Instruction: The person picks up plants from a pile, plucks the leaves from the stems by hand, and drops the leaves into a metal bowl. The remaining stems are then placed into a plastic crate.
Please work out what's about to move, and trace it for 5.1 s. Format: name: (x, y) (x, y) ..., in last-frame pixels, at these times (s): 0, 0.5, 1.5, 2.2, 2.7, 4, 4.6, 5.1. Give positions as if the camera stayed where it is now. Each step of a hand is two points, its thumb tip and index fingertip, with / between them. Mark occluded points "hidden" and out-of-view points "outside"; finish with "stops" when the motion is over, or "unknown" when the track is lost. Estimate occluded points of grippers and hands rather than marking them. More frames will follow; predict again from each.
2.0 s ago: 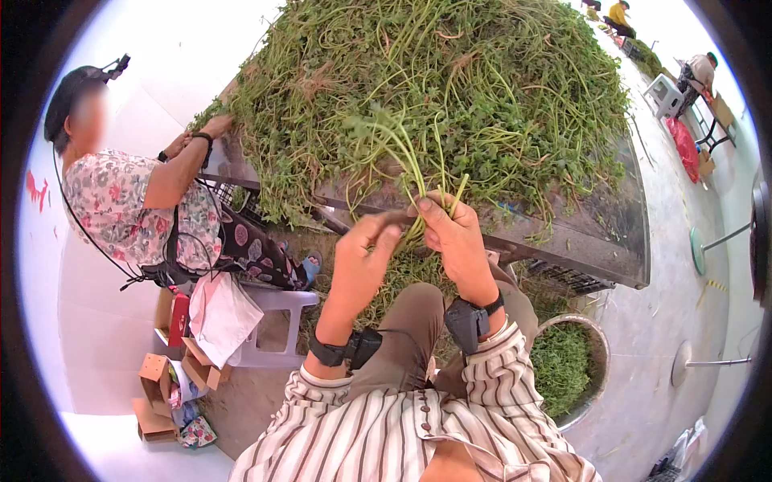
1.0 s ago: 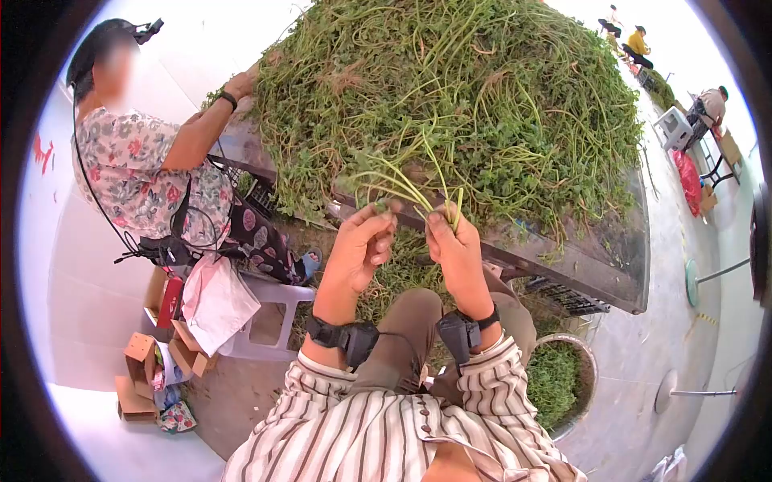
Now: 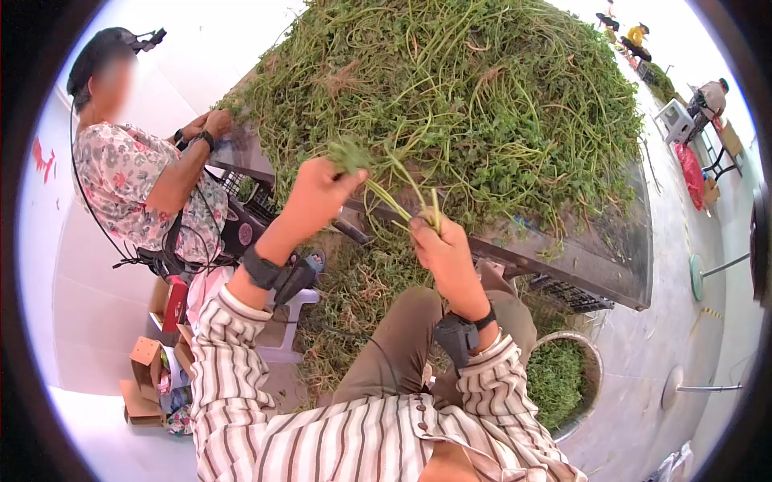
branched green plant stems: (408, 212) (388, 212) (440, 186) (417, 206) (421, 209) (489, 254) (616, 376) (599, 402)
handful of plucked leaves: (347, 157) (333, 139) (298, 85) (368, 148) (397, 153) (397, 164) (217, 239) (182, 265)
left hand: (357, 175)/(359, 169) (344, 156)/(346, 180) (289, 61)/(300, 65) (385, 153)/(395, 155) (406, 155)/(416, 164) (382, 175)/(380, 183) (220, 236)/(227, 238) (189, 266)/(195, 271)
right hand: (413, 224)/(417, 237) (395, 232)/(403, 245) (436, 205)/(436, 214) (426, 221)/(428, 226) (423, 227)/(428, 232) (500, 224)/(490, 234) (654, 363)/(644, 371) (628, 396)/(620, 397)

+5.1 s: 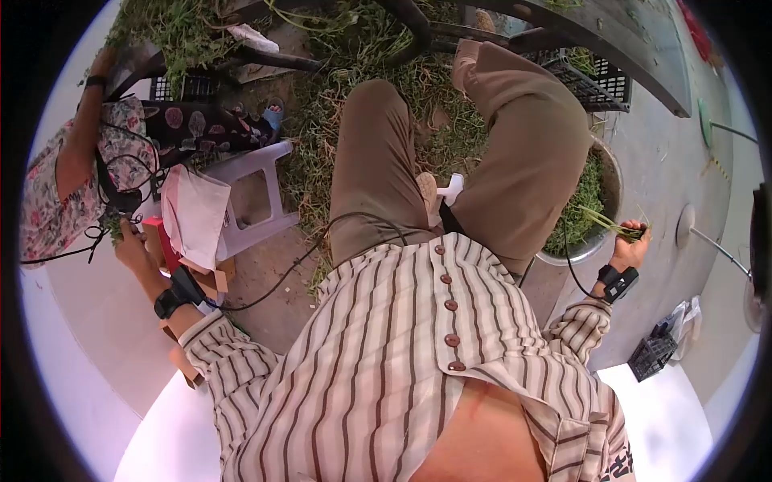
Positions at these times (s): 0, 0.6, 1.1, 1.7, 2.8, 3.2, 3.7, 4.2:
left hand: (119, 220)/(127, 219) (331, 153)/(348, 155) (317, 98)/(328, 99) (295, 73)/(305, 70) outside outside outside outside
right hand: (649, 228)/(641, 227) (646, 205)/(646, 201) (666, 199)/(665, 190) outside outside outside outside outside

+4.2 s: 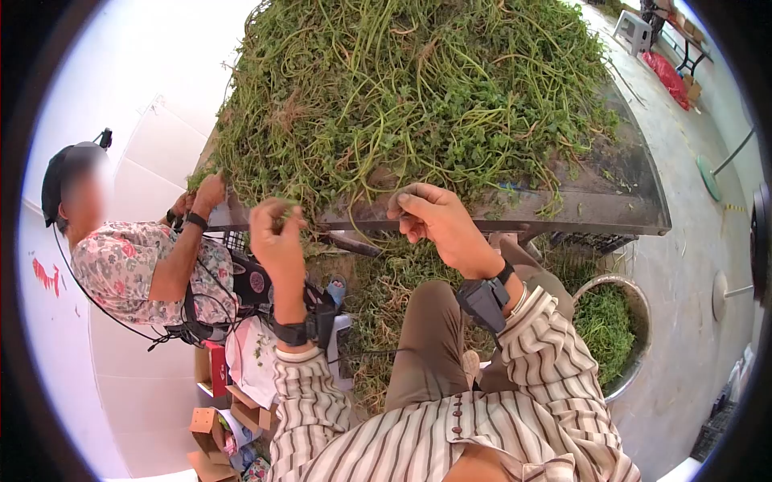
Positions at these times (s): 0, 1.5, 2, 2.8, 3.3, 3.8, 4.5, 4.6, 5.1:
thin curved sprig: hidden hidden hidden (486, 107) (422, 36) (442, 129) (447, 164) (444, 164) (445, 150)
left hand: (295, 209)/(289, 205) (474, 52)/(477, 56) (393, 28)/(401, 30) (480, 116)/(468, 102) (397, 30)/(402, 34) (421, 133)/(425, 132) (414, 187)/(418, 169) (407, 179)/(413, 157) (409, 175)/(412, 170)
right hand: (403, 194)/(396, 205) (470, 157)/(457, 160) (464, 158)/(452, 162) (458, 160)/(446, 161) (456, 160)/(444, 163) (466, 146)/(444, 140) (466, 148)/(439, 143) (463, 149)/(435, 146) (435, 165)/(410, 162)

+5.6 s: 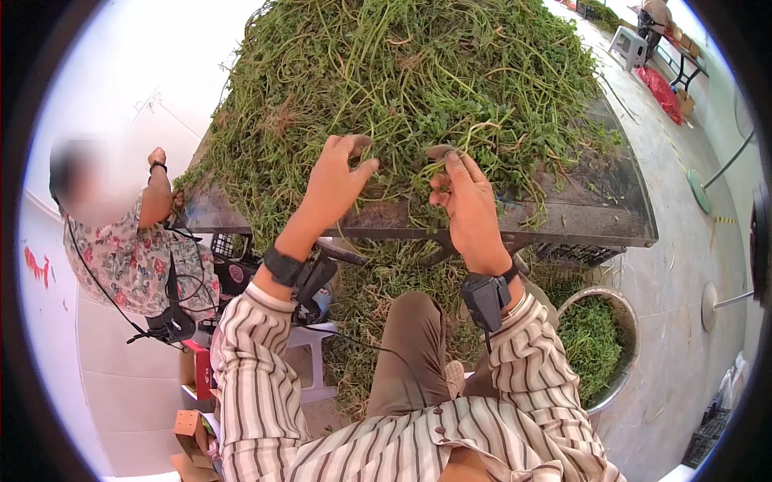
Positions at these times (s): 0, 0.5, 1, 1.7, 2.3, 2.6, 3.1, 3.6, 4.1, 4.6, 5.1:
small leafy sprig: hidden hidden hidden (414, 161) (418, 171) (399, 181) (374, 161) (317, 162) hidden hidden hidden
left hand: (376, 164)/(368, 141) (348, 131)/(356, 144) (315, 118)/(328, 126) (386, 188)/(399, 176) (397, 213)/(407, 197) (399, 196)/(395, 174) (362, 167)/(373, 179) (312, 187)/(320, 201) (327, 256)/(317, 233) (339, 212)/(333, 199) (347, 222)/(347, 205)
right hand: (453, 157)/(435, 154) (442, 161)/(426, 155) (428, 169)/(413, 167) (412, 172)/(390, 190) (421, 173)/(403, 176) (396, 194)/(387, 205) (396, 195)/(396, 210) (435, 164)/(421, 173) (431, 168)/(416, 176) (419, 171)/(404, 176) (411, 175)/(396, 182)

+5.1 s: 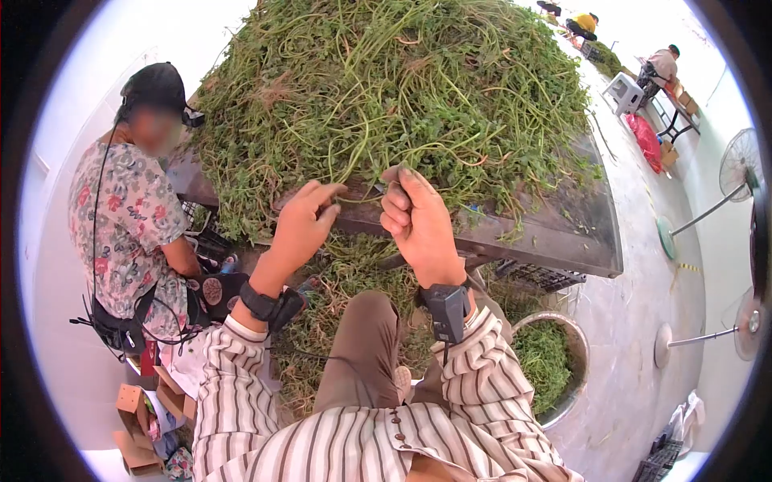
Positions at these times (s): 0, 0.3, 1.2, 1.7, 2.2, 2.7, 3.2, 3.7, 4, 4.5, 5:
long green stem: (361, 151) (361, 151) (351, 146) (381, 147) (393, 144) (405, 136) hidden hidden hidden hidden hidden
thick-stemmed branching plant: hidden hidden hidden hidden hidden hidden hidden (325, 149) (329, 139) (236, 82) (310, 115)
left hand: (334, 208)/(336, 191) (327, 199)/(324, 181) (339, 184)/(337, 187) (347, 175)/(348, 150) (366, 147)/(369, 120) (365, 143)/(369, 123) (340, 190)/(329, 182) (325, 142)/(323, 148) (329, 125)/(326, 134) (204, 61)/(210, 60) (298, 101)/(305, 105)
right hand: (407, 172)/(391, 176) (405, 172)/(389, 177) (384, 157)/(367, 162) (384, 164)/(381, 178) (403, 161)/(401, 177) (419, 158)/(411, 164) (425, 154)/(423, 150) (359, 187)/(359, 174) (358, 188)/(364, 171) (416, 160)/(426, 158) (380, 160)/(375, 157)

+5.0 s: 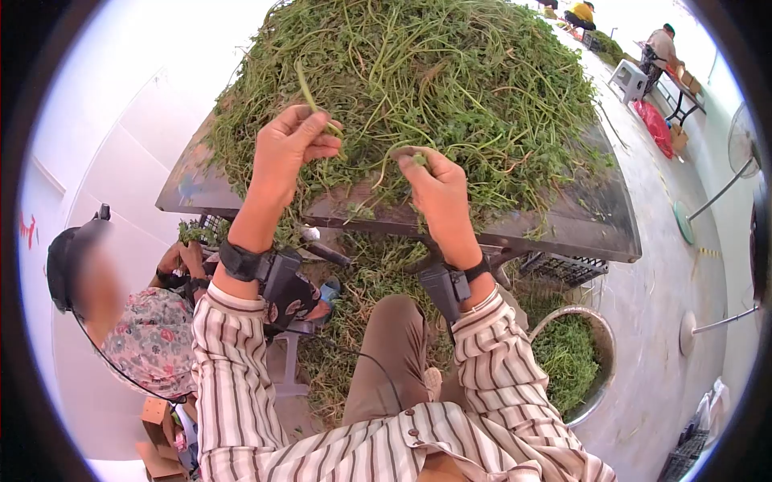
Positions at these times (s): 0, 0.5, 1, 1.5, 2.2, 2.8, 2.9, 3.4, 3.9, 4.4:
thick-stemmed branching plant: (332, 123) (405, 145) (434, 145) (437, 151) (440, 152) (441, 154) (437, 153) (439, 158) (447, 155) (447, 154)
left hand: (319, 111)/(326, 114) (397, 132)/(403, 133) (398, 190)/(391, 140) (374, 177)/(371, 174) (385, 162)/(389, 141) (355, 162)/(356, 152) (348, 158)/(348, 153) (303, 119)/(313, 128) (379, 152)/(379, 154) (368, 158)/(367, 143)
right hand: (405, 163)/(400, 160) (394, 171)/(385, 168) (420, 150)/(403, 160) (428, 150)/(411, 158) (438, 149)/(421, 163) (457, 146)/(440, 157) (453, 148)/(436, 160) (450, 151)/(434, 164) (489, 146)/(477, 157) (493, 146)/(481, 158)

